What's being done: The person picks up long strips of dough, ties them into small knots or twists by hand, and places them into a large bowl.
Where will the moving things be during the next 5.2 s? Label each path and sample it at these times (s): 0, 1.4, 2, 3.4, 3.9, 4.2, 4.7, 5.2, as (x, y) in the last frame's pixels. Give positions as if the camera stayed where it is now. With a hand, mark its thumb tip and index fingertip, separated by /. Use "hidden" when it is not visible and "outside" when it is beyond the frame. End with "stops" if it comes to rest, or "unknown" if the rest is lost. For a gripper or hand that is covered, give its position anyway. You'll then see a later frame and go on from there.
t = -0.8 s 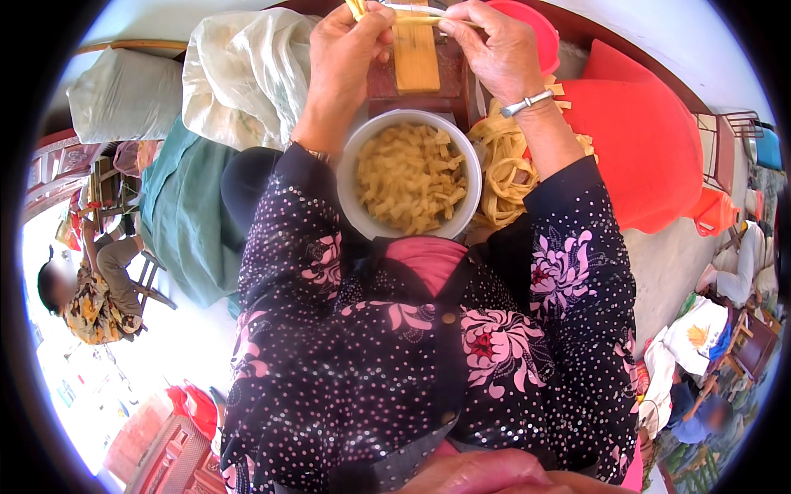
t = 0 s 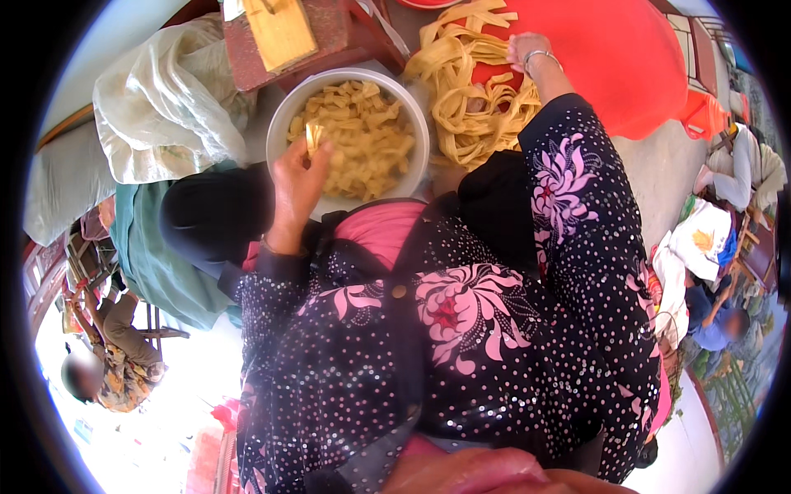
long yellow dough strip: hidden (492, 87) (379, 132) (386, 173) (385, 162) (381, 164) (370, 145) (358, 154)
left hand: (325, 145)/(322, 146) (347, 126)/(344, 127) (358, 140)/(378, 135) (378, 164)/(396, 138) (406, 157)/(406, 127) (389, 152)/(404, 138) (331, 119)/(378, 121) (302, 123)/(344, 125)
right hand: (510, 35)/(508, 42) (532, 35)/(523, 43) (353, 195)/(346, 197) (399, 160)/(396, 156) (406, 151)/(393, 146) (409, 137)/(417, 120) (405, 152)/(411, 149) (403, 167)/(406, 175)

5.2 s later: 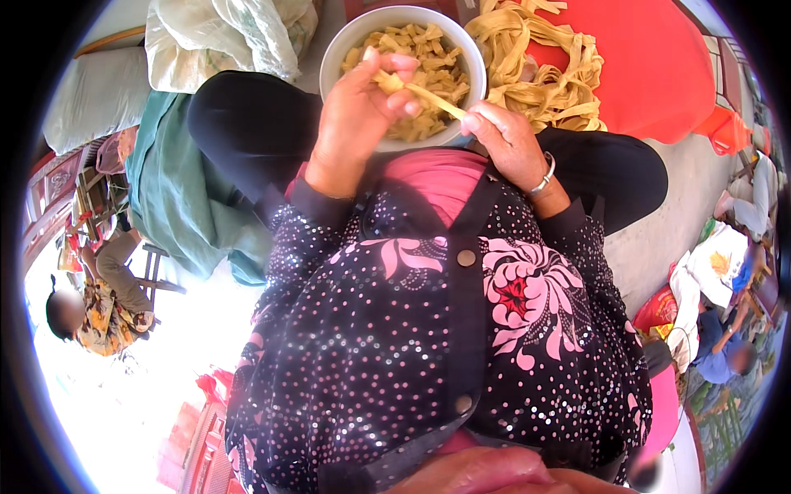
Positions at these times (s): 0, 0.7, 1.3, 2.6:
long yellow dough strip: (420, 93) (417, 82) (382, 65) (425, 105)
left hand: (363, 49)/(409, 59) (407, 66)/(416, 79) (363, 49)/(369, 53) (434, 68)/(463, 93)
right hand: (469, 116)/(468, 128) (459, 100)/(455, 109) (443, 80)/(454, 94) (370, 185)/(370, 167)

